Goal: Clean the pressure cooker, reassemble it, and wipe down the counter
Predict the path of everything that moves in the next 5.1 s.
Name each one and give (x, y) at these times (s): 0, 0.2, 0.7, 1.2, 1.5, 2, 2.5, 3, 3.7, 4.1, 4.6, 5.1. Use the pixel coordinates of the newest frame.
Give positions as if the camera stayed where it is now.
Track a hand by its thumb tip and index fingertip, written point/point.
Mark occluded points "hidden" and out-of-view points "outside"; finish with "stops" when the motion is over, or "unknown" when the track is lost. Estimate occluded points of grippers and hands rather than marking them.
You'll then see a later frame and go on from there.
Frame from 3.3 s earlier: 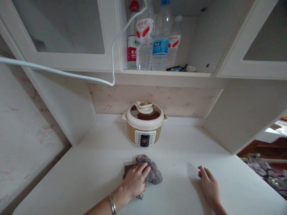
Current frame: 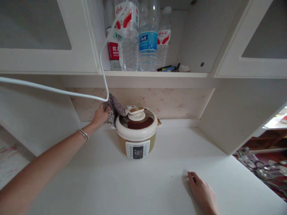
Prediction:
gray cleaning cloth: (114, 107) (122, 98) (145, 104) (114, 115) (133, 131) (160, 118) (147, 104) (153, 128) (116, 118) (143, 145) (182, 174) (176, 179)
left hand: (109, 107)/(108, 103) (120, 98)/(121, 95) (140, 105)/(144, 103) (116, 110)/(117, 108) (126, 129)/(135, 127) (161, 113)/(163, 116) (143, 104)/(144, 102) (155, 133)/(160, 135) (112, 116)/(114, 110) (137, 151)/(145, 142) (191, 199)/(186, 174) (115, 203)/(117, 191)
right hand: (188, 174)/(188, 176) (188, 173)/(188, 175) (189, 173)/(188, 176) (189, 174)/(188, 176) (187, 174)/(187, 177) (189, 174)/(187, 176) (188, 173)/(187, 176) (188, 174)/(187, 176) (187, 175)/(187, 177) (188, 176)/(187, 177) (205, 177)/(201, 176) (191, 174)/(190, 169)

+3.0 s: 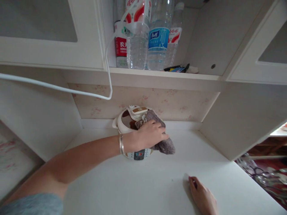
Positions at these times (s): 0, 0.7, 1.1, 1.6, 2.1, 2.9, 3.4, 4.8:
gray cleaning cloth: (157, 130) (118, 118) (146, 148) (185, 179) (179, 184) (214, 189) stops
white and gold pressure cooker: (137, 133) (137, 133) (137, 133) (137, 133) (137, 133) (137, 133) (138, 134) (191, 134)
left hand: (160, 136)/(164, 138) (114, 115)/(117, 109) (140, 154)/(149, 144) (194, 206)/(189, 179) (115, 205)/(116, 193) (103, 198)/(107, 190) (119, 135)/(118, 129) (179, 142)/(168, 130)
right hand: (190, 179)/(189, 181) (189, 180)/(188, 182) (190, 181)/(188, 182) (209, 184)/(204, 182) (195, 180)/(193, 174) (194, 189)/(192, 178) (175, 200)/(172, 188) (171, 200)/(171, 188)

